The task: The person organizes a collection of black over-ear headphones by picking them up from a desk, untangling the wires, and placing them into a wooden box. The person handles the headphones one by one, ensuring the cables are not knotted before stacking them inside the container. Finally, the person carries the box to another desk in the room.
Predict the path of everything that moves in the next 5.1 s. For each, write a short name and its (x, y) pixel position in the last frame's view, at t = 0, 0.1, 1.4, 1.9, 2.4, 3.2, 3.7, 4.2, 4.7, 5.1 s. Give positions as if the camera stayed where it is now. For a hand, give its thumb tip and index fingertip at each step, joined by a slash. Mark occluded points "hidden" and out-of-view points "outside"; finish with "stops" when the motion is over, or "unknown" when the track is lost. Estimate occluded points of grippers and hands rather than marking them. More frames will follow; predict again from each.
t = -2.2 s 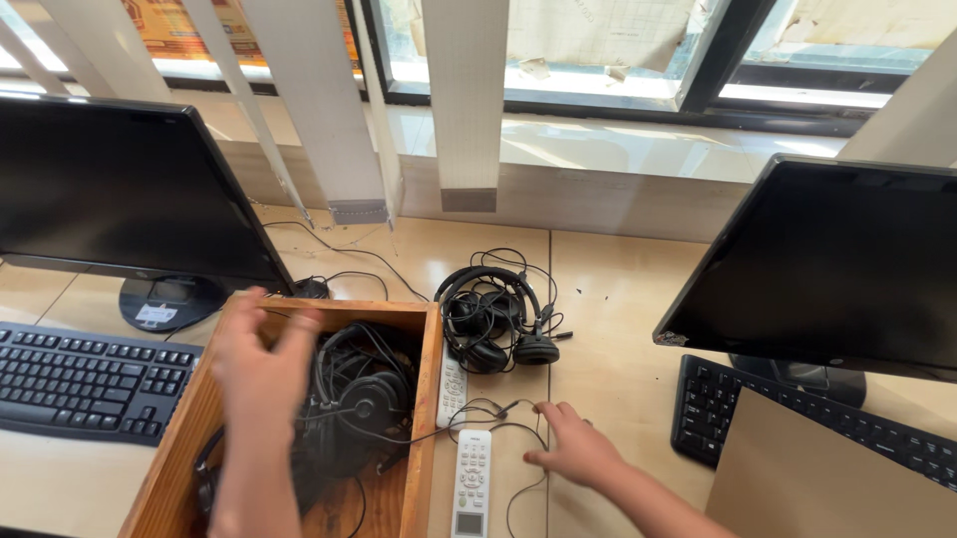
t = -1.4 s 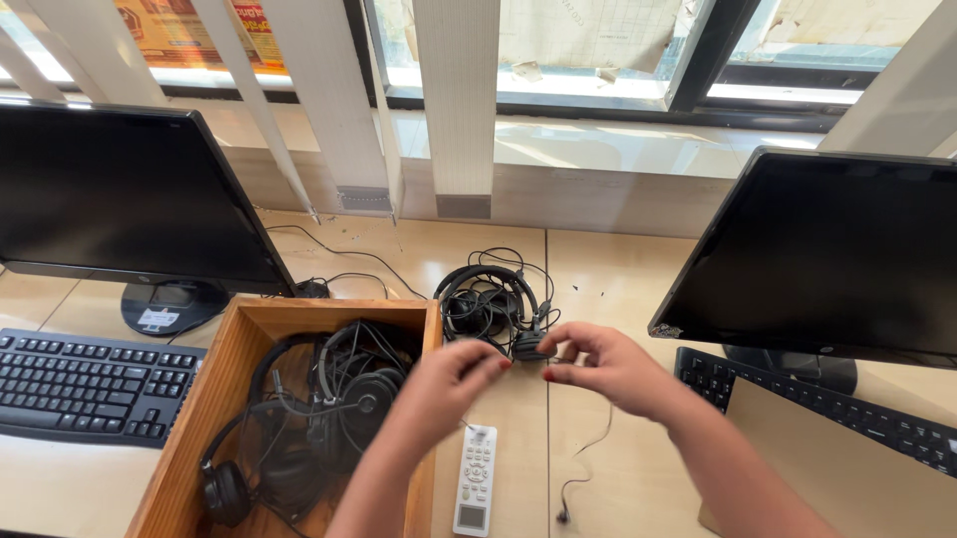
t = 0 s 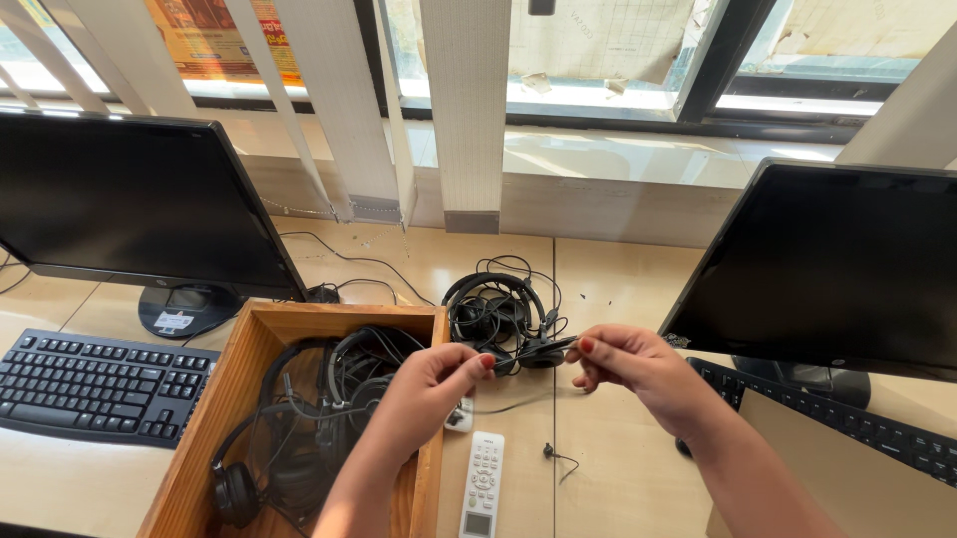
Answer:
black wired earphones: (531, 381) (553, 380) (571, 353) (549, 399) (555, 311) (494, 238) (536, 325) (497, 317) (478, 278) (547, 292)
left hand: (490, 365)/(492, 384) (501, 371)/(497, 387) (356, 315)/(372, 290) (468, 351)/(477, 359) (467, 372)/(469, 385) (164, 267)/(169, 272) (530, 326)/(499, 275) (442, 302)/(442, 306) (423, 277)/(420, 282) (532, 325)/(527, 320)
right hand: (590, 342)/(573, 359) (614, 324)/(591, 335) (687, 300)/(685, 303) (593, 379)/(608, 360) (662, 257)/(646, 272) (793, 192)/(794, 189) (548, 330)/(539, 325) (565, 334)/(559, 353) (573, 243)/(563, 255) (560, 217)/(546, 211)

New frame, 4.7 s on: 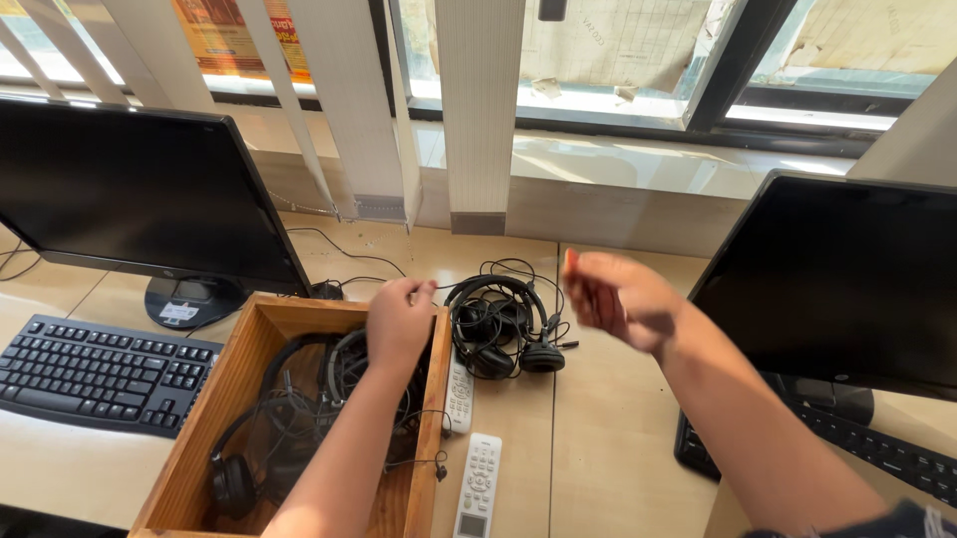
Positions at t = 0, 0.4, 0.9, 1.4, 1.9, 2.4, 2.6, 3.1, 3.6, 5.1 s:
black wired earphones: (486, 287) (554, 302) (508, 318) (560, 303) (516, 334) (547, 309) (547, 301) (525, 329) (548, 301) (526, 335)
left hand: (431, 284)/(429, 289) (538, 335)/(533, 329) (490, 289)/(486, 298) (535, 332)/(536, 330) (497, 310)/(503, 316) (530, 342)/(536, 355) (533, 348)/(538, 355) (495, 315)/(506, 333) (529, 340)/(535, 349) (501, 335)/(513, 345)
right hand: (581, 255)/(570, 267) (568, 229)/(554, 223) (527, 318)/(511, 338) (573, 246)/(560, 244) (530, 336)/(516, 356) (564, 279)/(542, 281) (553, 291)/(541, 282) (548, 322)/(532, 340) (563, 301)/(550, 302) (544, 310)/(538, 343)

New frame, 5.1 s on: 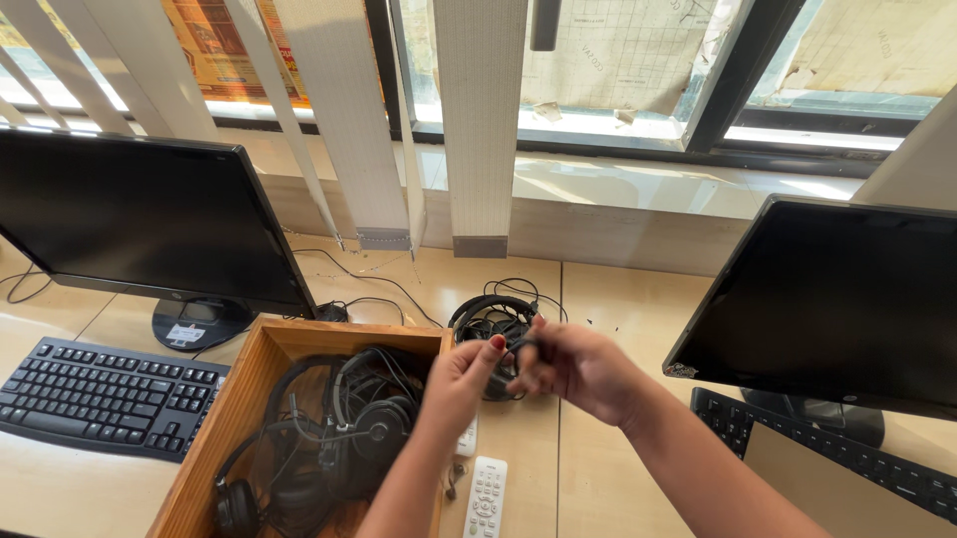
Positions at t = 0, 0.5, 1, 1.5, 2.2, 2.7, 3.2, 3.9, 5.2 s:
black wired earphones: (525, 347) (545, 321) (528, 366) (575, 321) (525, 383) (540, 382) (536, 400) (532, 406) (393, 512)
left hand: (499, 346)/(512, 357) (526, 372)/(529, 374) (512, 363)/(526, 372) (530, 389)/(535, 393) (509, 379)/(526, 364) (519, 385)/(537, 375) (526, 399)/(541, 404) (515, 400)/(531, 404) (386, 487)/(377, 497)
right hand: (542, 321)/(537, 354) (544, 331)/(534, 333) (559, 337)/(541, 358) (589, 318)/(567, 316) (545, 360)/(544, 386) (557, 357)/(563, 384) (548, 372)/(543, 395) (536, 379)/(534, 395) (546, 395)/(535, 403)

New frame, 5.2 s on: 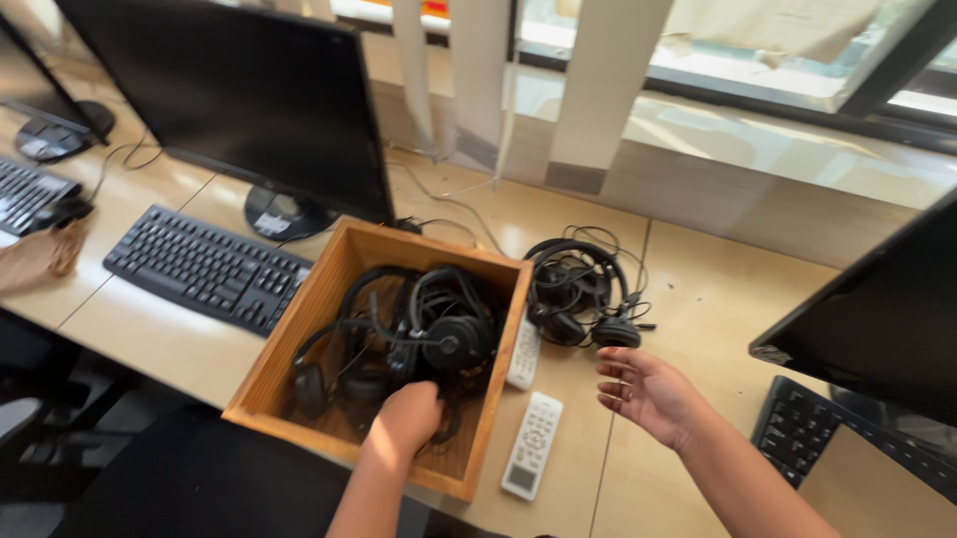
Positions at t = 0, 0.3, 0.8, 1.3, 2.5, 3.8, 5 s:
black headset with boom microphone: (583, 290) (583, 290) (583, 290) (583, 290) (578, 288) (614, 251) (705, 267)
black headset with thin headband: (565, 303) (565, 303) (565, 303) (565, 303) (565, 303) (570, 278) (592, 279)
left hand: (441, 402)/(431, 408) (447, 395)/(437, 401) (451, 401)/(440, 400) (449, 408)/(438, 405) (443, 370)/(438, 323) (553, 285)/(523, 253) (599, 291)/(594, 262)
right hand: (617, 352)/(603, 357) (548, 336)/(536, 333) (460, 424)/(444, 414) (465, 425)/(453, 421) (549, 345)/(573, 315) (609, 336)/(619, 312) (721, 271)/(739, 243)

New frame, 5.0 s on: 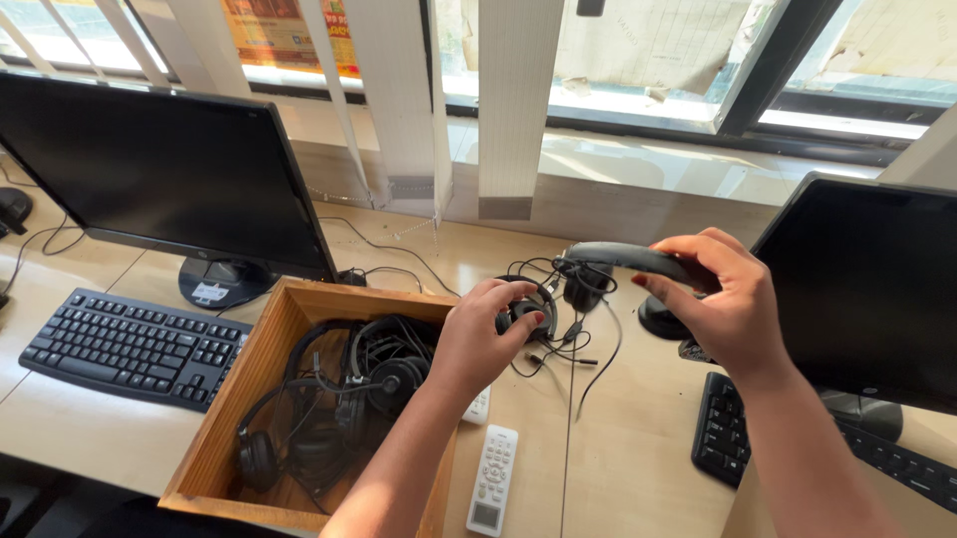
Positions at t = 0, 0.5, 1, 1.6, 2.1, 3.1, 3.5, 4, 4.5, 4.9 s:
black headset with boom microphone: (625, 281) (609, 307) (591, 322) (629, 292) (645, 293) (652, 277) (609, 319) (607, 297) (528, 343) (535, 345)
left hand: (539, 316)/(531, 289) (544, 313)/(538, 284) (530, 305)/(525, 283) (566, 338)/(545, 302) (543, 327)/(559, 328) (515, 397)/(542, 263) (557, 465)/(630, 342) (487, 365)/(524, 278) (543, 342)/(537, 330) (547, 339)/(539, 325)
right hand: (638, 283)/(649, 256) (637, 279)/(649, 265) (627, 276)/(632, 270) (652, 271)/(661, 258) (762, 264)/(765, 244) (792, 229)/(787, 212) (717, 225)/(685, 215) (702, 231)/(688, 219) (584, 326)/(609, 296) (559, 394)/(556, 401)

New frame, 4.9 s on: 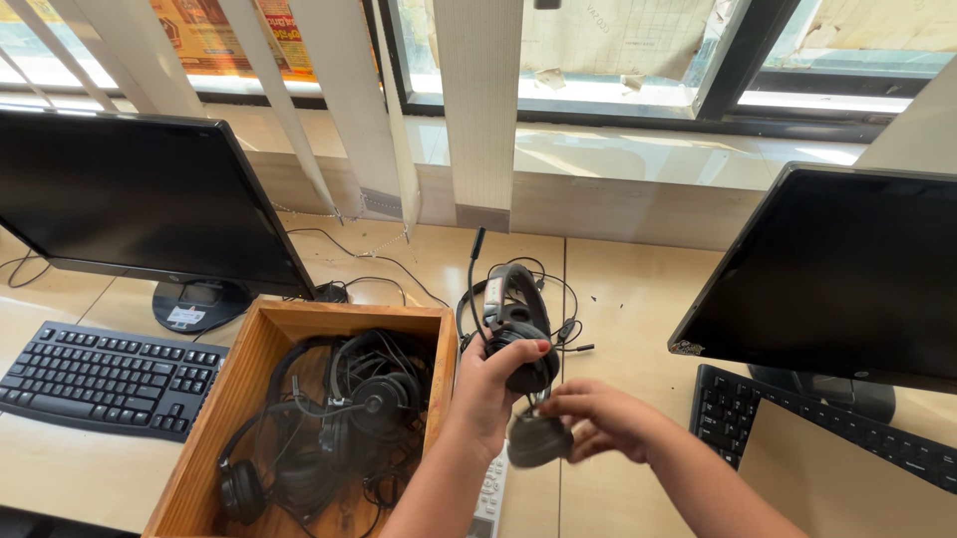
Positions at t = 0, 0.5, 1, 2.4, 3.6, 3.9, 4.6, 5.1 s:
black headset with boom microphone: (520, 351) (575, 315) (538, 309) (293, 297) (485, 344) (515, 384) (494, 328) (467, 343)
left hand: (531, 345)/(524, 330) (556, 376)/(541, 333) (538, 335)/(522, 319) (257, 286)/(301, 262) (494, 343)/(512, 327) (496, 379)/(533, 373) (464, 334)/(512, 314) (494, 358)/(500, 330)
right hand: (551, 397)/(549, 403) (614, 338)/(588, 340) (584, 329)/(548, 339) (673, 363)/(683, 333) (611, 410)/(615, 408) (628, 342)/(623, 344) (524, 386)/(520, 406) (568, 428)/(571, 419)

